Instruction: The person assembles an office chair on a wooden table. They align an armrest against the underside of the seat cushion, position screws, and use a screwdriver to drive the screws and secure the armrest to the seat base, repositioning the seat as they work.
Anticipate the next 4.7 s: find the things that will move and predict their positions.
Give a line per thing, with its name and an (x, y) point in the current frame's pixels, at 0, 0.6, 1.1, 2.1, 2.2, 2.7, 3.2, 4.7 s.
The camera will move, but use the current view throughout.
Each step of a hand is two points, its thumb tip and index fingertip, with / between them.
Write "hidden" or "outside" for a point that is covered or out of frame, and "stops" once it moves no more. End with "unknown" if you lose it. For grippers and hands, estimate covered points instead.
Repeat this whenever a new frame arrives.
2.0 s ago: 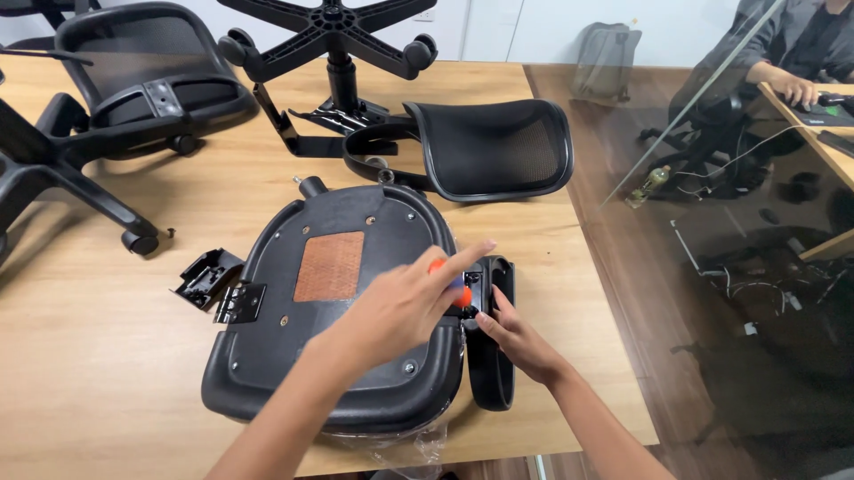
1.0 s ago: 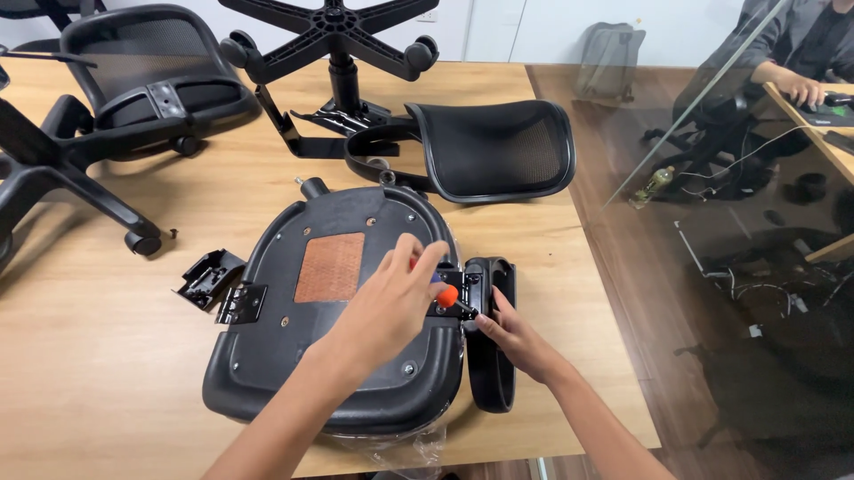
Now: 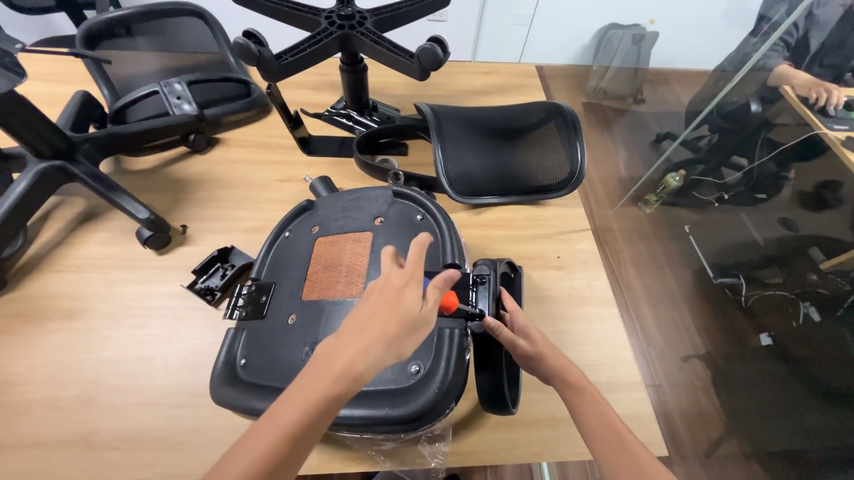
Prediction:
orange and blue screwdriver: (446, 300) (445, 294) (450, 300) (459, 299) (460, 302) (459, 292) (448, 300) (446, 266)
left hand: (456, 273)/(435, 230) (447, 295)/(434, 247) (454, 308)/(439, 267) (453, 308)/(453, 275) (446, 316)/(467, 283) (456, 298)/(453, 263) (458, 297)/(431, 266) (447, 267)/(436, 247)

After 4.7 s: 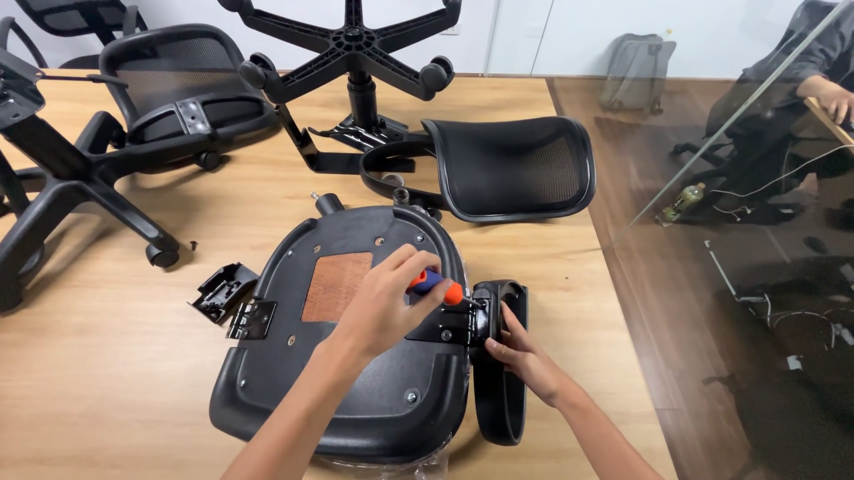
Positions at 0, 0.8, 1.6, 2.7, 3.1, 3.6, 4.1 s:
orange and blue screwdriver: (446, 289) (449, 283) (435, 279) (420, 276) (247, 281) (188, 322) (182, 308)
black loop armrest: (500, 363) (501, 362) (500, 358) (495, 358) (447, 334) stops
left hand: (447, 290)/(436, 270) (449, 282)/(436, 266) (430, 269)/(417, 257) (414, 278)/(411, 256) (210, 270)/(213, 267) (170, 317)/(181, 321) (186, 338)/(199, 341)
right hand: (489, 342)/(497, 298) (491, 341)/(497, 299) (489, 339)/(498, 298) (485, 325)/(490, 295) (353, 289)/(362, 275) (183, 334)/(184, 304) (183, 322)/(182, 300)

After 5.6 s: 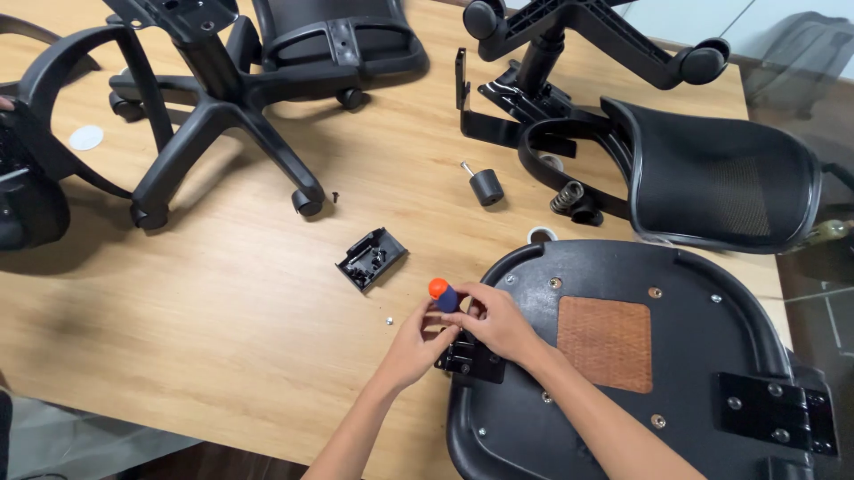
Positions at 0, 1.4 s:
orange and blue screwdriver: (447, 301) (423, 319)
left hand: (457, 328)/(450, 300) (424, 314)/(421, 313)
right hand: (450, 319)/(450, 294) (518, 319)/(514, 300)

